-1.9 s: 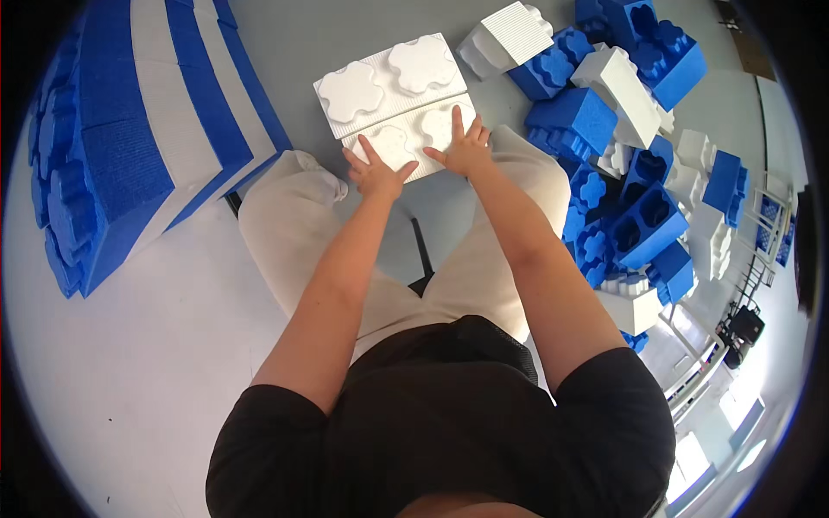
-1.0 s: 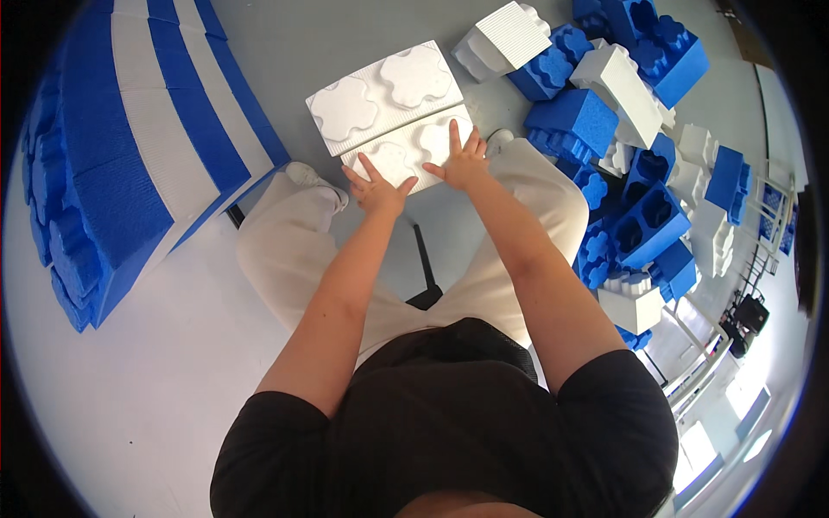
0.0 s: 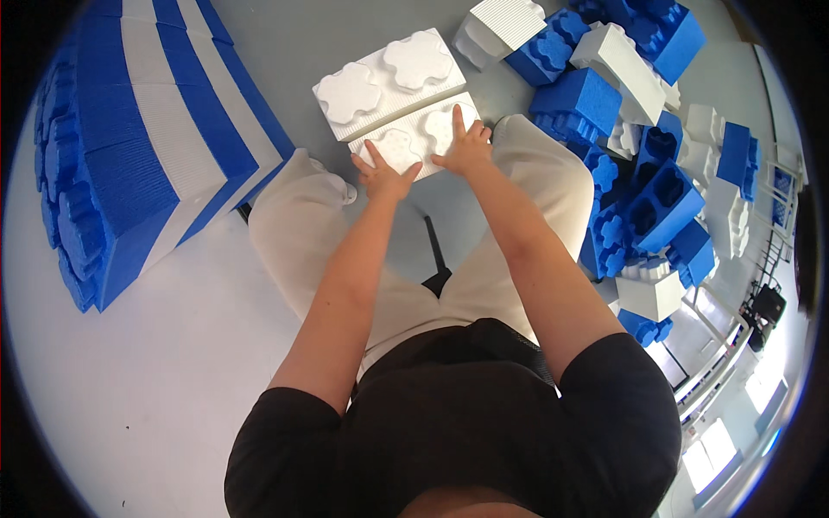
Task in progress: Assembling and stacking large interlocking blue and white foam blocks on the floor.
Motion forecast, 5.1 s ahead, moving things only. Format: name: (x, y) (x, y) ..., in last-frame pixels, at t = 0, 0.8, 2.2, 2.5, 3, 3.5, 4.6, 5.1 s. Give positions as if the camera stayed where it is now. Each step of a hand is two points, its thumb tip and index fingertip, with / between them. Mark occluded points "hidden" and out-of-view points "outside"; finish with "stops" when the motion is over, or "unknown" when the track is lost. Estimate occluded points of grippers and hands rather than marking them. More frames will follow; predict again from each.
white two-stud foam block: (417, 137) (424, 198) (425, 217) (425, 217) (425, 217) (425, 217) (425, 217) (420, 198)
white two-stud foam block: (386, 80) (407, 127) (405, 141) (406, 147) (408, 148) (409, 156) (408, 156) (390, 127)
left hand: (418, 167)/(360, 145) (409, 222)/(370, 185) (380, 161)/(342, 140) (391, 173)/(348, 152) (394, 173)/(351, 152) (396, 180)/(352, 159) (393, 183)/(351, 162) (384, 157)/(334, 134)
right hand: (432, 162)/(459, 107) (438, 219)/(471, 167) (428, 135)/(455, 100) (424, 156)/(454, 119) (425, 158)/(456, 121) (426, 163)/(455, 128) (424, 166)/(452, 132) (409, 141)/(436, 97)

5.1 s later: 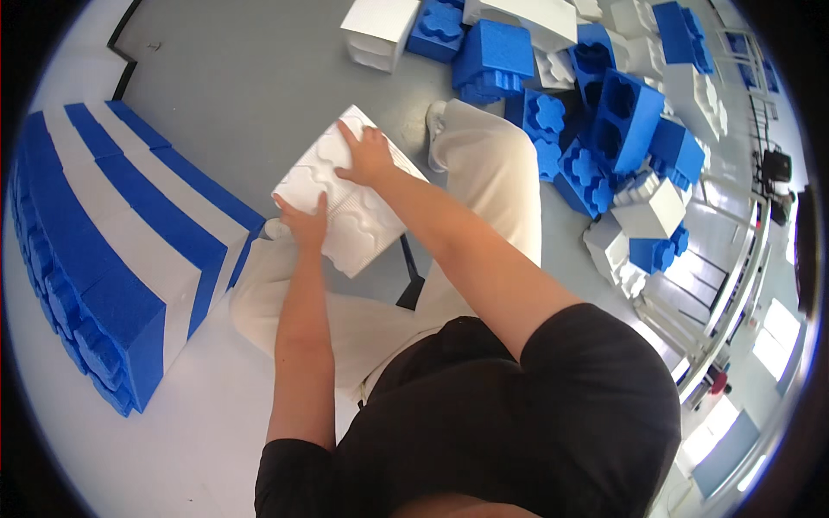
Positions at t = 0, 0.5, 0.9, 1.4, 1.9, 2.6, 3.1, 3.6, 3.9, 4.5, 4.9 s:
white two-stud foam block: (369, 220) (369, 185) (359, 199) stops
white two-stud foam block: (328, 164) (317, 148) (308, 159) stops
blue two-stud foam block: (494, 60) (494, 60) (494, 60) (494, 60) (498, 63) (565, 89) (382, 70) (326, 183) (321, 173) (313, 180) (313, 184)
left hand: (325, 196)/(276, 194) (360, 218)/(333, 190) (380, 251)/(349, 218) (385, 265)/(346, 227) (391, 268)/(349, 228) (388, 244)/(358, 212) (318, 241)/(319, 214) (334, 256)/(364, 226) (331, 246)/(362, 223) (311, 240)/(289, 240) (321, 226)/(303, 219)
right hand: (339, 174)/(344, 123) (407, 84)/(412, 52) (538, 118)/(555, 114) (478, 100)/(528, 98) (481, 92)/(533, 92) (569, 128)/(625, 128) (516, 120)/(548, 45) (257, 179)/(272, 104) (271, 175)/(262, 121) (288, 181)/(277, 134) (292, 186)/(281, 139)

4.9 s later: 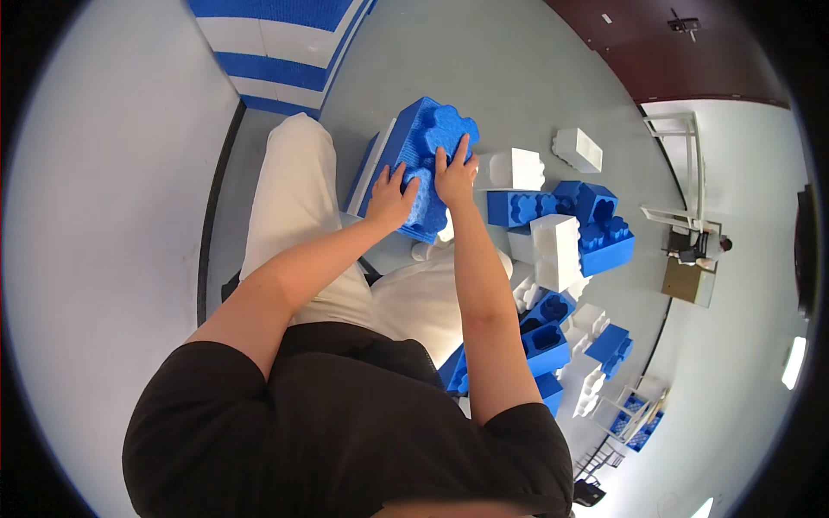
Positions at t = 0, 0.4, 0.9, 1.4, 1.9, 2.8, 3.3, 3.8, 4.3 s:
blue two-stud foam block: (424, 166) (424, 169) (417, 164) (414, 162) (412, 162) (409, 163) (404, 158) (407, 168) (408, 170)
left hand: (416, 184)/(399, 165) (413, 180)/(397, 152) (428, 143)/(426, 122) (425, 141)/(420, 121) (415, 146)/(411, 126) (411, 148)/(409, 129) (422, 146)/(416, 120) (432, 142)/(437, 121) (431, 147)/(437, 127)
right hand: (437, 152)/(469, 137) (429, 150)/(463, 137) (426, 148)/(457, 135) (422, 146)/(450, 134) (417, 151)/(447, 137) (415, 152)/(445, 138) (418, 155)/(442, 142) (417, 169)/(443, 157) (415, 175)/(438, 161)

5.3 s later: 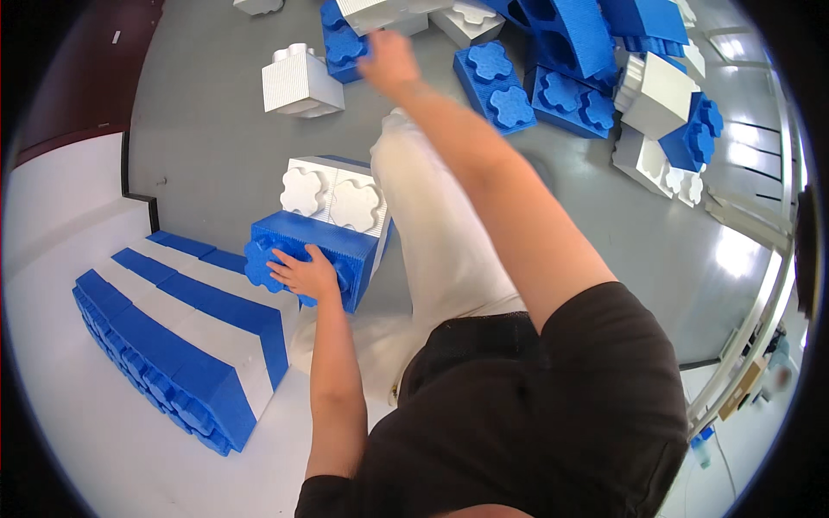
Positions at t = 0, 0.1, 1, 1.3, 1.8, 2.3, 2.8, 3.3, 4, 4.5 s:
blue two-stud foam block: (495, 87) (495, 87) (479, 101) (510, 144) (473, 54) (233, 171) (296, 205) stops
left hand: (307, 247)/(273, 252) (309, 246)/(275, 251) (312, 261)/(276, 259) (313, 253)/(277, 253) (323, 254)/(302, 249) stops
right hand: (364, 69)/(370, 36) (437, 64)/(454, 38) (483, 134)/(511, 99) (514, 169)/(540, 132) (496, 98)/(531, 47) (293, 206)/(267, 136) (327, 232)/(302, 176) (323, 234)/(300, 181) (282, 227)/(262, 200) (281, 229)/(260, 201)

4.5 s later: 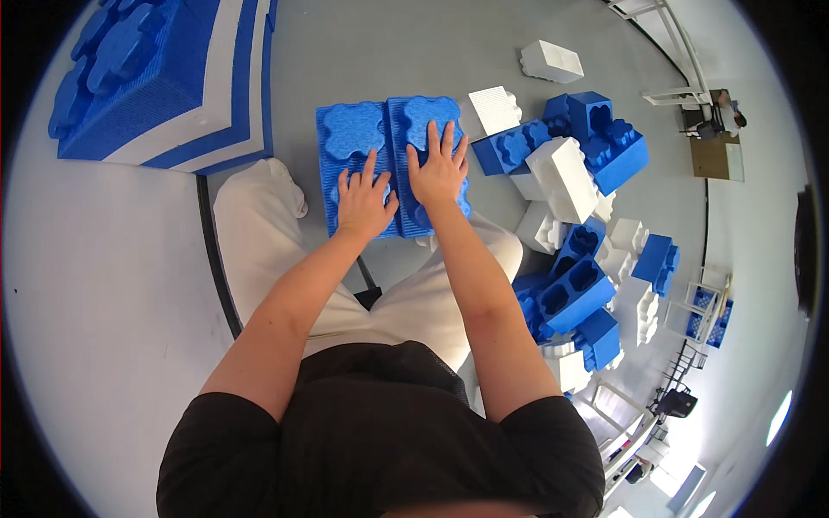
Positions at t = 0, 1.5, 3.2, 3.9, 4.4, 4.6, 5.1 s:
left hand: (390, 197)/(384, 175) (388, 202)/(384, 177) (443, 144)/(432, 112) (440, 150)/(431, 113) (440, 145)/(430, 110) (434, 150)/(421, 117) (367, 250)/(392, 223)

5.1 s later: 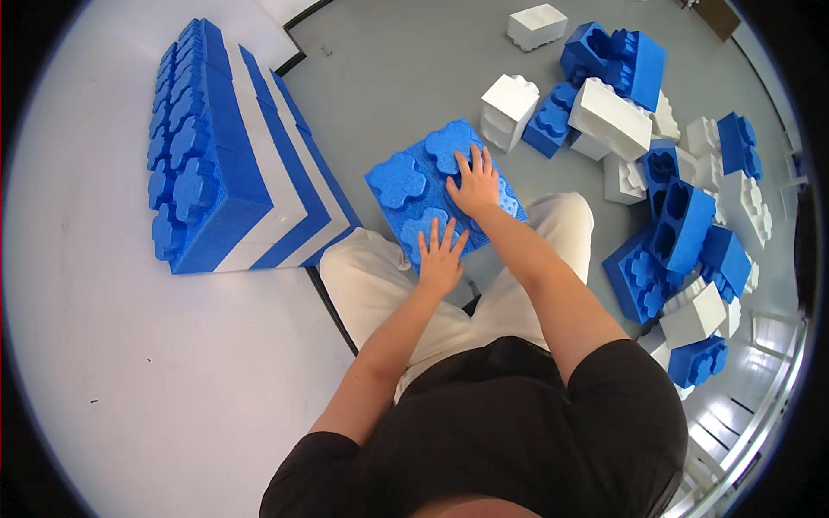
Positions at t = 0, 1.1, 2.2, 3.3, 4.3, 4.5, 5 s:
blue two-stud foam block: (475, 179) (484, 164) stops
left hand: (457, 266)/(465, 234) (451, 232)/(429, 195) (426, 193)/(409, 176) (437, 207)/(420, 190) (443, 213)/(426, 197) (449, 223)/(432, 206) (449, 226)/(432, 208)
right hand: (451, 181)/(459, 151) (456, 208)/(458, 177) (441, 186)/(447, 157) (452, 199)/(454, 170) (457, 207)/(462, 178) (459, 210)/(469, 189) (459, 202)/(473, 192)

